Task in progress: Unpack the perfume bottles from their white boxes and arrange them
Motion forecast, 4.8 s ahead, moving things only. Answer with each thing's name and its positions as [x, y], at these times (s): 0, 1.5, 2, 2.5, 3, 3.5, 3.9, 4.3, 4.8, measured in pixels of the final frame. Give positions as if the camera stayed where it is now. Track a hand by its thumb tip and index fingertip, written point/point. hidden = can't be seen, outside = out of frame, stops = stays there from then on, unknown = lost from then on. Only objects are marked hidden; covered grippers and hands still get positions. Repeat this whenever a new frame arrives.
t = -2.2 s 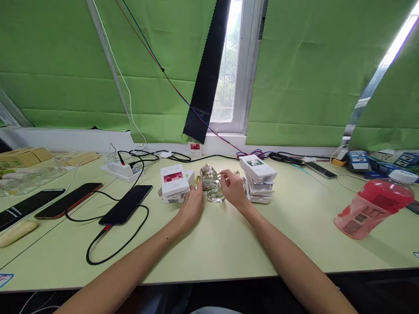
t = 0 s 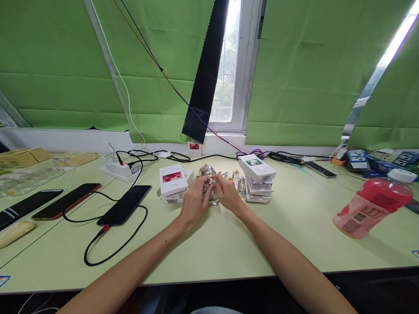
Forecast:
right hand: [216, 181]/[210, 180] [209, 184]/[207, 180] stops

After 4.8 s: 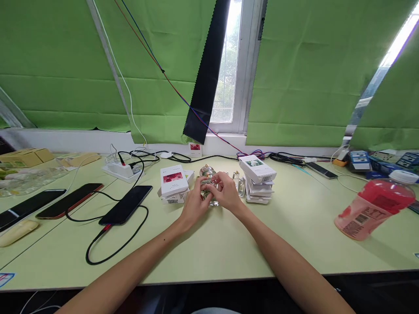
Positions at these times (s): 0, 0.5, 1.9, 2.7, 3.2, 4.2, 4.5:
left hand: [211, 193]/[209, 180] [211, 192]/[209, 179] [211, 195]/[211, 183] [214, 200]/[203, 182] [214, 201]/[206, 187] [203, 192]/[205, 181] [203, 192]/[205, 183]
right hand: [208, 185]/[211, 183] [209, 186]/[205, 181] [209, 186]/[210, 184] [218, 184]/[215, 181] stops

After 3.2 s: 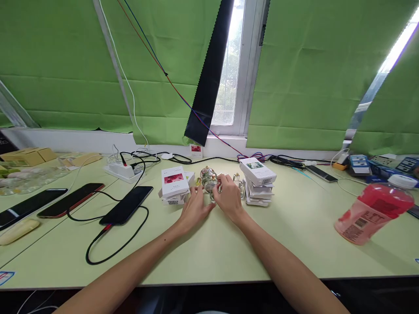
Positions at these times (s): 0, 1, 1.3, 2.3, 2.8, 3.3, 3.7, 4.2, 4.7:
left hand: [214, 202]/[207, 188] [204, 194]/[206, 183] [204, 193]/[206, 184] [203, 196]/[205, 196] [204, 191]/[205, 193] [207, 186]/[207, 187] [209, 186]/[208, 184] [209, 185]/[208, 183] [208, 183]/[207, 180]
right hand: [219, 185]/[216, 181] [221, 185]/[218, 181] [221, 185]/[218, 181] [224, 185]/[218, 180] [226, 185]/[220, 178] [219, 186]/[215, 172] [217, 188]/[211, 173] [214, 189]/[210, 173] [211, 190]/[208, 175]

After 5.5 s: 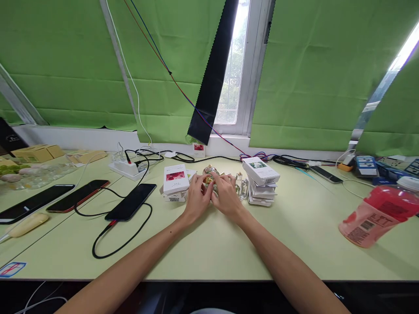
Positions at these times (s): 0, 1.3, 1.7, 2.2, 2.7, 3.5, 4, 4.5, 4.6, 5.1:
left hand: [212, 182]/[212, 176] [211, 182]/[211, 176] [212, 182]/[212, 176] [211, 185]/[210, 177] [213, 190]/[212, 178] stops
right hand: [214, 191]/[209, 173] [212, 190]/[208, 178] [213, 192]/[208, 177] [215, 188]/[207, 178] [213, 185]/[207, 178] [211, 182]/[211, 182] stops

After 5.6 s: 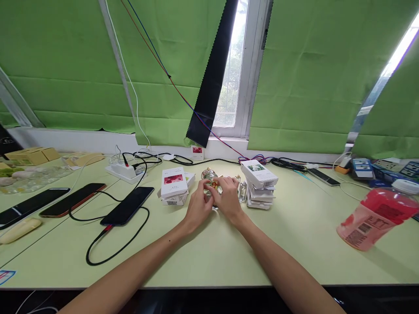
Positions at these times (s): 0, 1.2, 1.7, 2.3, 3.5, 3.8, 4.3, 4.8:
right hand: [211, 185]/[211, 183] [212, 187]/[209, 185] [211, 188]/[208, 185] [212, 189]/[209, 186] [225, 188]/[220, 177] [221, 183]/[216, 179] [218, 181]/[212, 179] [212, 185]/[211, 179]

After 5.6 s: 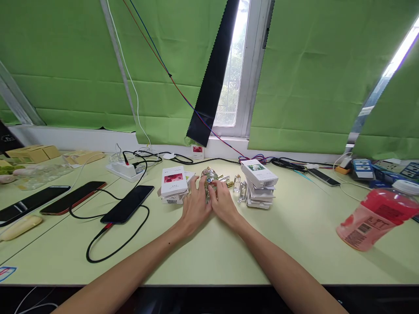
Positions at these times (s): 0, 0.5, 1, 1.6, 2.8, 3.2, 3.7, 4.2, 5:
left hand: [211, 193]/[206, 176] [209, 192]/[208, 181] [210, 199]/[212, 200] [212, 199]/[213, 194] [212, 200]/[214, 193] [211, 199]/[211, 200] [209, 201]/[210, 198] [212, 198]/[210, 194] [216, 201]/[212, 194]
right hand: [211, 187]/[208, 184] [214, 190]/[208, 186] [220, 192]/[213, 186] [219, 195]/[210, 181] [217, 198]/[209, 186] [217, 198]/[211, 193] [217, 198]/[208, 187] [221, 196]/[217, 174] [225, 195]/[222, 187]

